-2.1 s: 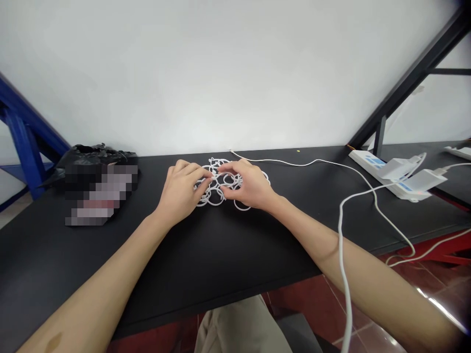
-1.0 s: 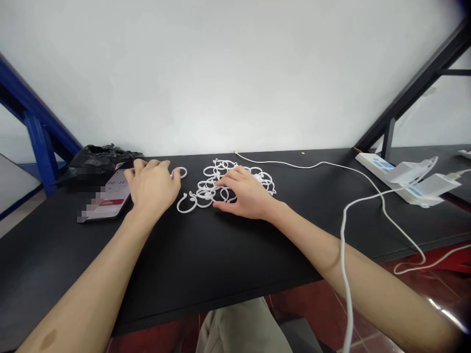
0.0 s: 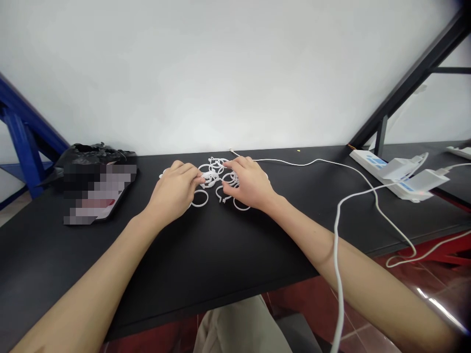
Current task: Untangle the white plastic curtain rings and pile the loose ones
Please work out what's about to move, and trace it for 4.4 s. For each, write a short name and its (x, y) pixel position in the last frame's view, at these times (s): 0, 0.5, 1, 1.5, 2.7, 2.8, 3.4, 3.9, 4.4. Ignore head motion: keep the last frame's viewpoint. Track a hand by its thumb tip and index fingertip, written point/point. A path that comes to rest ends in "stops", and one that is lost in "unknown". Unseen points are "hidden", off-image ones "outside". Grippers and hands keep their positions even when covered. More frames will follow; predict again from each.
white plastic curtain ring: (208, 178) (211, 177) (211, 182) (161, 146) hidden hidden hidden hidden hidden
white plastic curtain ring: hidden hidden hidden hidden (211, 178) (210, 178) (170, 162) (169, 167) (168, 171)
left hand: (202, 177)/(201, 185) (210, 184)/(210, 176) (210, 179)/(204, 184) (153, 148)/(153, 162) (209, 177)/(198, 189) (209, 177)/(198, 189) (164, 160)/(162, 171) (201, 175)/(198, 162) (209, 183)/(213, 181)
right hand: (226, 181)/(224, 166) (225, 179)/(223, 163) (214, 188)/(213, 168) (215, 196)/(215, 183) (209, 185)/(217, 188) (208, 186)/(216, 187) (216, 194)/(222, 187) (222, 186)/(220, 184) (220, 182)/(214, 182)

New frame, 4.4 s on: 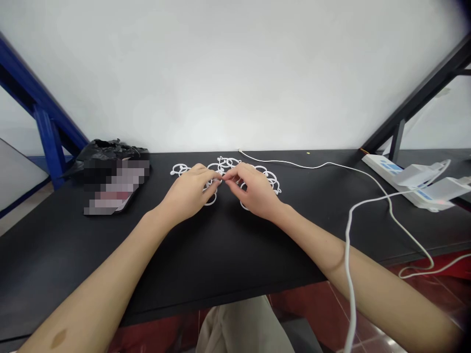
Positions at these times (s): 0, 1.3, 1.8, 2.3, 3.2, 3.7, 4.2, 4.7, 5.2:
white plastic curtain ring: (219, 177) (184, 170) hidden hidden hidden hidden hidden hidden hidden
white plastic curtain ring: hidden (205, 188) (209, 178) (188, 161) hidden hidden hidden hidden hidden
white plastic curtain ring: hidden hidden (215, 194) (215, 194) (217, 176) (197, 159) hidden hidden hidden
white plastic curtain ring: hidden hidden hidden hidden hidden (203, 182) (210, 193) (224, 176) (193, 151)
left hand: (219, 182)/(222, 180) (193, 162)/(198, 160) (207, 161)/(208, 174) (178, 151)/(181, 156) (212, 172)/(205, 183) (186, 156)/(184, 166) (170, 160)/(177, 160) (223, 182)/(220, 176) (187, 160)/(187, 166)
right hand: (230, 181)/(225, 181) (217, 191)/(214, 195) (224, 184)/(220, 174) (220, 194)/(218, 188) (227, 180)/(223, 185) (227, 183)/(223, 175) (219, 196)/(207, 199) (227, 174)/(225, 164) (223, 192)/(219, 183)

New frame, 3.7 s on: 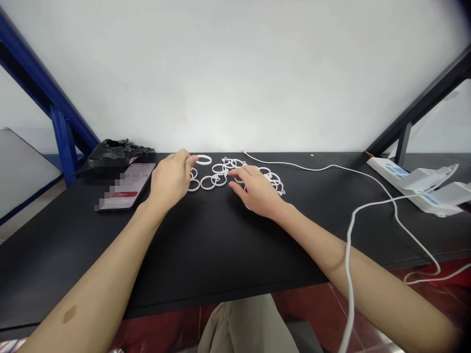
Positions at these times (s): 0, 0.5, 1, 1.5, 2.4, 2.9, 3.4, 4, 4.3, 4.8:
white plastic curtain ring: (208, 182) (215, 192) (229, 176) (198, 152) hidden hidden hidden hidden hidden hidden
white plastic curtain ring: hidden hidden hidden (223, 185) (216, 176) (202, 164) (186, 169) stops
white plastic curtain ring: hidden hidden hidden hidden hidden hidden (240, 180) (221, 187) stops
left hand: (192, 157)/(190, 166) (176, 160)/(183, 160) (227, 183)/(224, 177) (193, 161)/(192, 166) (213, 162)/(215, 180) (199, 151)/(193, 163) (184, 166)/(184, 169) (230, 195)/(227, 179) (231, 194)/(226, 180) (234, 195)/(227, 183)
right hand: (231, 183)/(227, 175) (223, 196)/(212, 198) (232, 175)/(229, 165) (227, 193)/(223, 183) (229, 182)/(223, 184) (243, 170)/(243, 155) (242, 185)/(244, 180) (230, 189)/(226, 188) (231, 184)/(226, 181) (235, 179)/(232, 184)

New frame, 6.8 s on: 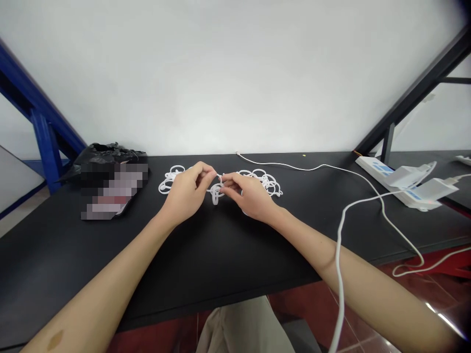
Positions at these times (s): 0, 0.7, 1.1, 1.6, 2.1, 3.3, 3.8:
white plastic curtain ring: (216, 182) (204, 177) (194, 169) hidden hidden hidden hidden
white plastic curtain ring: hidden hidden (225, 185) (211, 180) (217, 177) (195, 170) (195, 170)
white plastic curtain ring: hidden hidden (228, 197) (228, 197) (228, 197) (222, 200) (220, 204)
left hand: (214, 173)/(214, 179) (206, 167)/(204, 173) (193, 158)/(193, 164) (210, 167)/(210, 173) (220, 175)/(216, 172) (195, 174)/(192, 159) (230, 210)/(223, 201)
right hand: (221, 190)/(219, 183) (221, 186)/(227, 194) (229, 185)/(223, 180) (218, 188)/(209, 183) (230, 175)/(222, 173) (228, 201)/(230, 195) (225, 198)/(228, 200)

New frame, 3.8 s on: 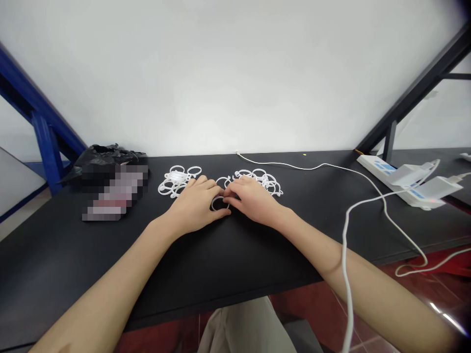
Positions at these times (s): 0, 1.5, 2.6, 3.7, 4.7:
white plastic curtain ring: (220, 204) (220, 191) hidden hidden hidden
white plastic curtain ring: hidden hidden (220, 182) (220, 184) (201, 184)
left hand: (230, 211)/(223, 201) (228, 196)/(223, 187) (224, 193)/(221, 176) (226, 194)/(223, 176) (206, 178)/(203, 164)
right hand: (225, 199)/(228, 200) (226, 182)/(222, 184) (229, 186)/(223, 188) (226, 183)/(222, 183) (227, 184)/(228, 180)

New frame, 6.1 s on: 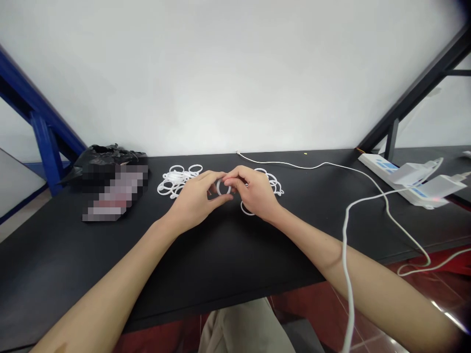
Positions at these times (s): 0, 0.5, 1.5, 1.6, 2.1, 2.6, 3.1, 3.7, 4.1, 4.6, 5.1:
white plastic curtain ring: hidden hidden (244, 178) (244, 178) (238, 182) (231, 184) (230, 185) (229, 188) (223, 186) (188, 172) hidden
left hand: (230, 196)/(229, 180) (226, 192)/(224, 177) (252, 219)/(252, 210) (252, 219)/(252, 218) (230, 187)/(233, 193) (233, 191)/(233, 193) (233, 193)/(232, 198) (230, 189)/(229, 191) (232, 190)/(228, 175) (193, 172)/(188, 159) (220, 187)/(223, 179)
right hand: (227, 178)/(225, 185) (227, 175)/(225, 176) (244, 170)/(247, 177) (242, 171)/(246, 179) (242, 162)/(236, 174) (232, 169)/(230, 175) (232, 173)/(231, 178) (231, 175)/(230, 181) (228, 178)/(227, 180) (242, 171)/(242, 177) (238, 181)/(235, 181)

